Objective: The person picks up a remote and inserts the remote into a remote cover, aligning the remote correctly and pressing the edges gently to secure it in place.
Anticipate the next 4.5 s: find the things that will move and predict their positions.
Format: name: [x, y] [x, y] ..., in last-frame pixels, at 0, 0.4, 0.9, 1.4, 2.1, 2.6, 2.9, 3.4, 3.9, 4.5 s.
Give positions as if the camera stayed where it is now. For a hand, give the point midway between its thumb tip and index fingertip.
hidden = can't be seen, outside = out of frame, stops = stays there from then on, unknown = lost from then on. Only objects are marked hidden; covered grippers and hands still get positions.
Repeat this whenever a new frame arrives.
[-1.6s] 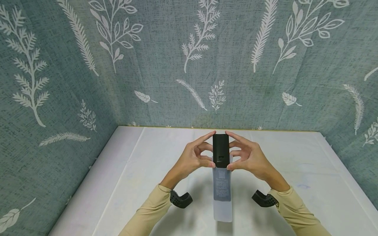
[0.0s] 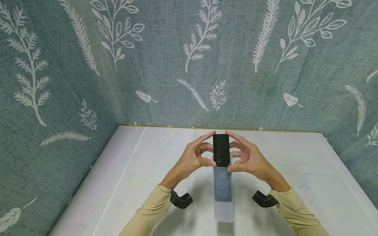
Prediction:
black remote control: [222, 168] [220, 168] [222, 169] [223, 170] [226, 169] [227, 167] [227, 170] [227, 174] [224, 175] [222, 174]
translucent silicone remote cover: [223, 189] [221, 189] [223, 189] [224, 189] [228, 188] [227, 187] [228, 191] [229, 197] [227, 195] [222, 194]
left hand: [211, 147] [210, 148] [210, 147] [212, 147] [213, 148] [216, 162] [214, 164] [214, 163] [211, 158] [214, 160]
right hand: [222, 150] [221, 150] [222, 149] [223, 149] [224, 145] [226, 142] [224, 143] [222, 147] stops

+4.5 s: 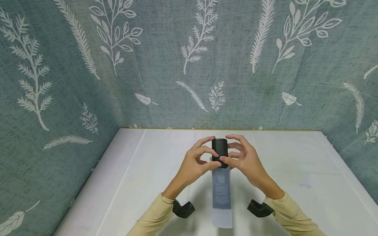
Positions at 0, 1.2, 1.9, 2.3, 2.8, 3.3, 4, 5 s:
black remote control: [221, 174] [224, 174] [215, 180] [216, 176] [223, 174] [224, 176] stops
translucent silicone remote cover: [221, 193] [227, 197] [212, 200] [214, 195] [223, 192] [225, 196] [224, 198] [225, 195]
left hand: [213, 160] [209, 146] [211, 148] [211, 145] [212, 151] [211, 169] [209, 170] [216, 164]
right hand: [218, 147] [224, 164] [221, 168] [219, 163] [223, 150] stops

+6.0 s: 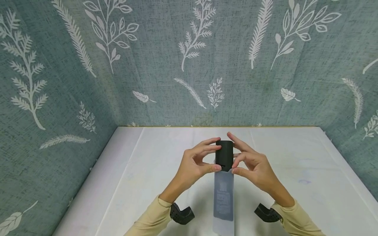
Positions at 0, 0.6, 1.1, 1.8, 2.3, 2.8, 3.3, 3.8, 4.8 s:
black remote control: [224, 180] [227, 182] [228, 172] [223, 174] [222, 168] [221, 170] [223, 172] [224, 172] [228, 180]
translucent silicone remote cover: [224, 199] [226, 199] [228, 189] [224, 187] [220, 180] [221, 183] [224, 185] [226, 185] [229, 192]
left hand: [216, 157] [219, 158] [221, 152] [214, 153] [215, 156] [211, 158] [212, 158] [212, 158] [214, 164]
right hand: [227, 169] [230, 163] [227, 158] [223, 156] [224, 159] [222, 160] [223, 160] [223, 160] [220, 152]

